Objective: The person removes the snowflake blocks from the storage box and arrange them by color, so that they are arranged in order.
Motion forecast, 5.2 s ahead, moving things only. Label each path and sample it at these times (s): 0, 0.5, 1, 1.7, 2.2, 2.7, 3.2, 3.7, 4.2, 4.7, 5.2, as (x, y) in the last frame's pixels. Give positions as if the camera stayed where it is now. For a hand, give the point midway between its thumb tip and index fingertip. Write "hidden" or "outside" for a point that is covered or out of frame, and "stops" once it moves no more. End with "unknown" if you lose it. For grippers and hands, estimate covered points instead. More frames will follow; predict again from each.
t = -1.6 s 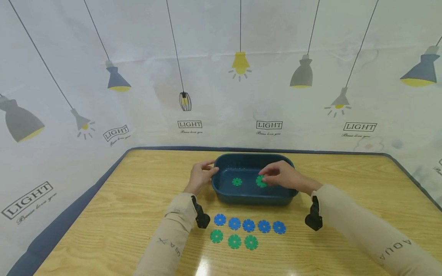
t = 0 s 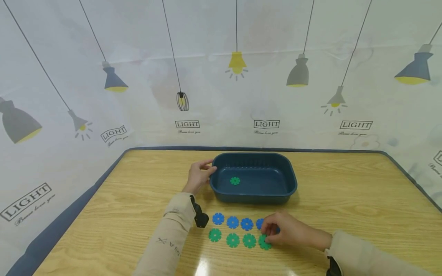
green snowflake block: (235, 181) (235, 181) (235, 181) (235, 181) (234, 182) (234, 181) (234, 182) (235, 182) (236, 181) (237, 176) (245, 184)
right hand: (262, 234) (258, 219) (243, 181) (235, 171) (236, 174) (235, 177) (236, 179) (234, 179) (237, 177) (236, 171) (244, 178)

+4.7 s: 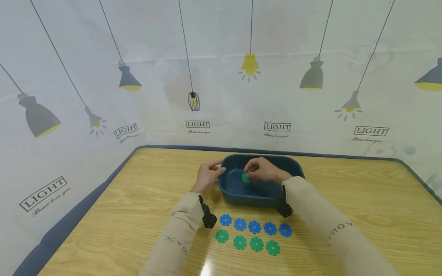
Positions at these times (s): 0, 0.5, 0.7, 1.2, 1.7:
green snowflake block: (246, 178) (255, 186) (262, 197) (280, 227) (290, 243)
right hand: (245, 173) (254, 181) (260, 190) (276, 218) (285, 233)

